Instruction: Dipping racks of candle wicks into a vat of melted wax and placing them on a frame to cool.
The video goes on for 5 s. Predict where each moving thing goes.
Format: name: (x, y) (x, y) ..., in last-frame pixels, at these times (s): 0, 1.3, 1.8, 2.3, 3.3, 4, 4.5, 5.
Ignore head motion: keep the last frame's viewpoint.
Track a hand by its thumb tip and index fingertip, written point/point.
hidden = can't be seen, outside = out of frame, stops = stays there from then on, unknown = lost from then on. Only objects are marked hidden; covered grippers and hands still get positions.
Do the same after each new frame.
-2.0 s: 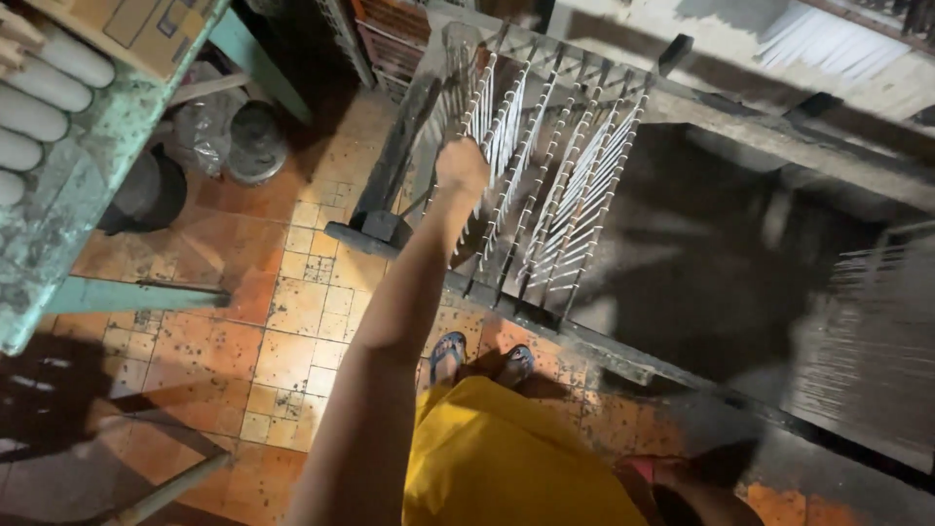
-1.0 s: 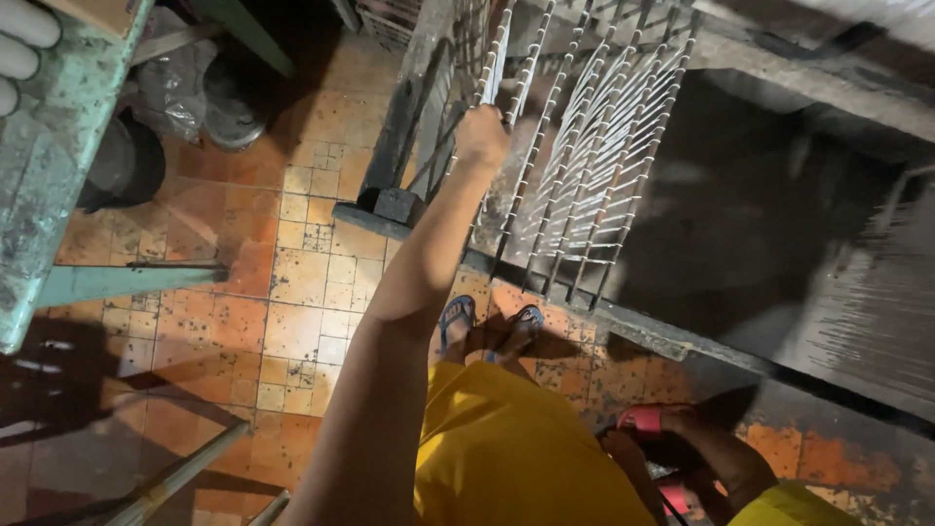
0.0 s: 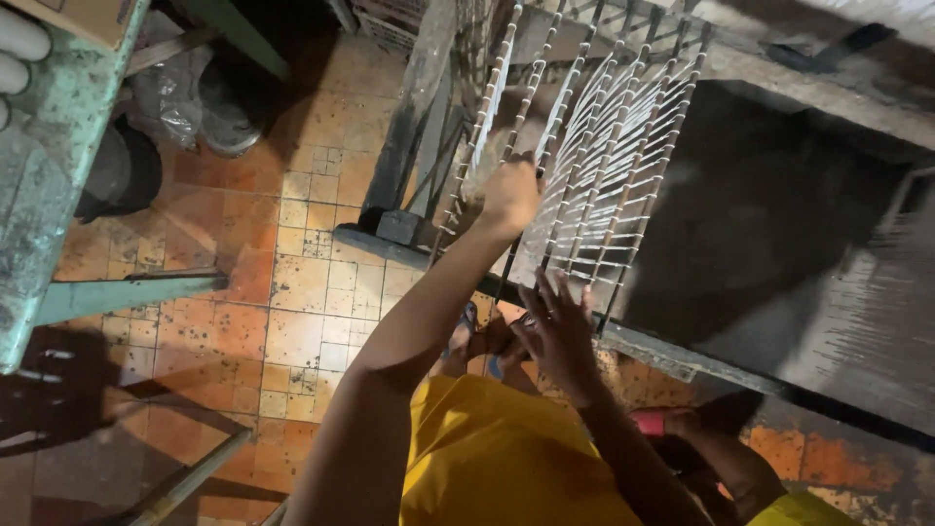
rod with hanging white candle wicks: (545, 153) (544, 156) hidden hidden outside outside outside outside
left hand: (541, 187)/(529, 182) (553, 128)/(563, 149) unknown
right hand: (518, 322)/(524, 285) (573, 414)/(563, 403) (495, 476)/(505, 464) outside outside outside outside outside

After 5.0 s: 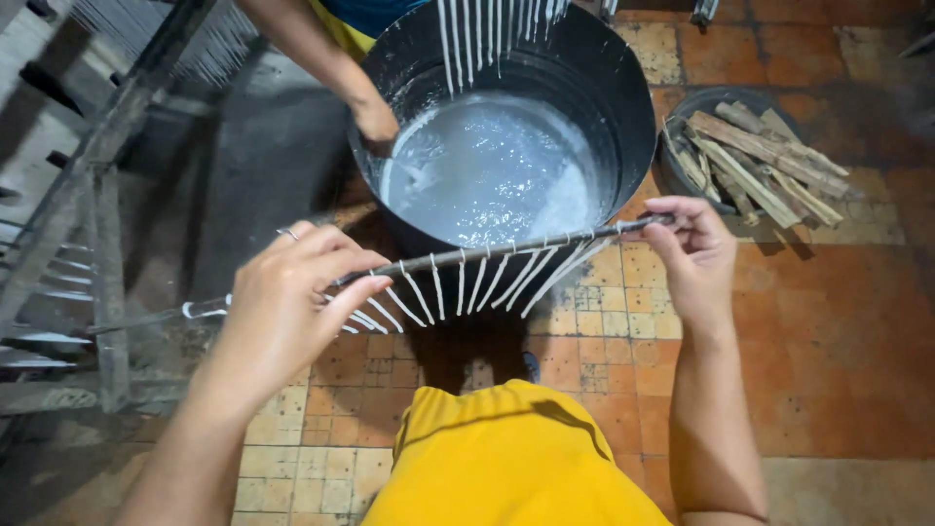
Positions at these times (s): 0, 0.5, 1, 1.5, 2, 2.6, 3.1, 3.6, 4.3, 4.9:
rod with hanging white candle wicks: (416, 264) (528, 100) (552, 24) (503, 41) (486, 64) (474, 129) (481, 184) (483, 193) (484, 174) (497, 78)
left hand: (385, 285)/(384, 266) (512, 117)/(514, 96) (549, 36)/(542, 20) (523, 49)/(515, 33) (492, 75)/(487, 71) (467, 133)/(463, 132) (470, 191)/(472, 188) (473, 199)/(474, 198) (470, 182)/(469, 182) (486, 87)/(481, 91)
right hand: (645, 226)/(649, 207) (806, 53)/(823, 43) outside (629, 41)/(627, 19) (586, 61)/(586, 19) (561, 168)/(555, 153) (556, 175)/(553, 159) (555, 173)/(554, 159) (560, 165)/(559, 156) (553, 72)/(549, 42)

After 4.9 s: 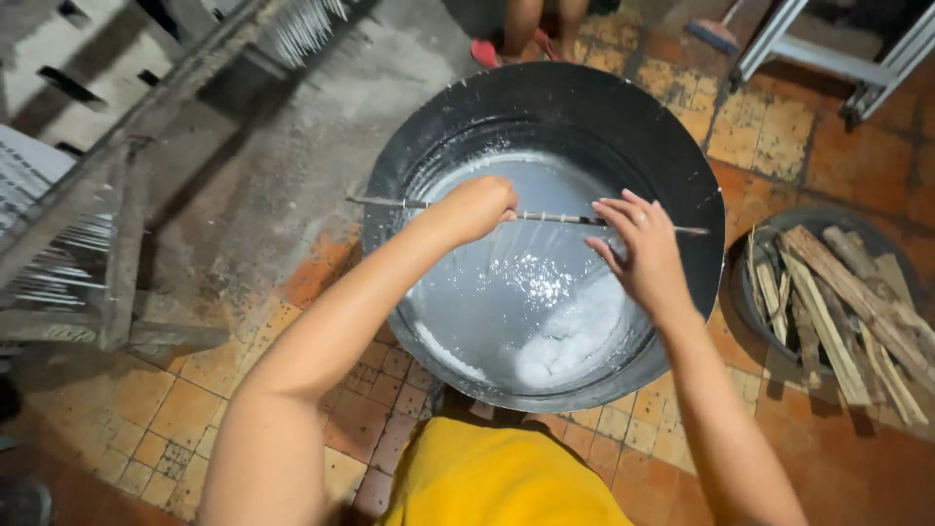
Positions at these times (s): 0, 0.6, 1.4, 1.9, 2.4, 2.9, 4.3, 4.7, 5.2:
rod with hanging white candle wicks: (523, 216) (546, 204) (514, 195) (501, 263) (502, 264) (500, 257) (563, 187) (585, 191) (597, 181)
left hand: (510, 216)/(505, 217) (530, 215)/(530, 200) (505, 195)/(501, 192) (484, 272)/(495, 266) (479, 277)/(493, 270) (486, 260)/(492, 259) (561, 189)/(544, 193) (582, 193)/(566, 197) (590, 182)/(569, 189)
right hand: (586, 241)/(593, 206) (638, 215)/(634, 201) (606, 286)/(610, 258) (571, 330)/(580, 307) (569, 326)/(578, 308) (570, 334)/(579, 316) (535, 267)/(527, 262) (529, 293)/(520, 249) (526, 299)/(510, 257)

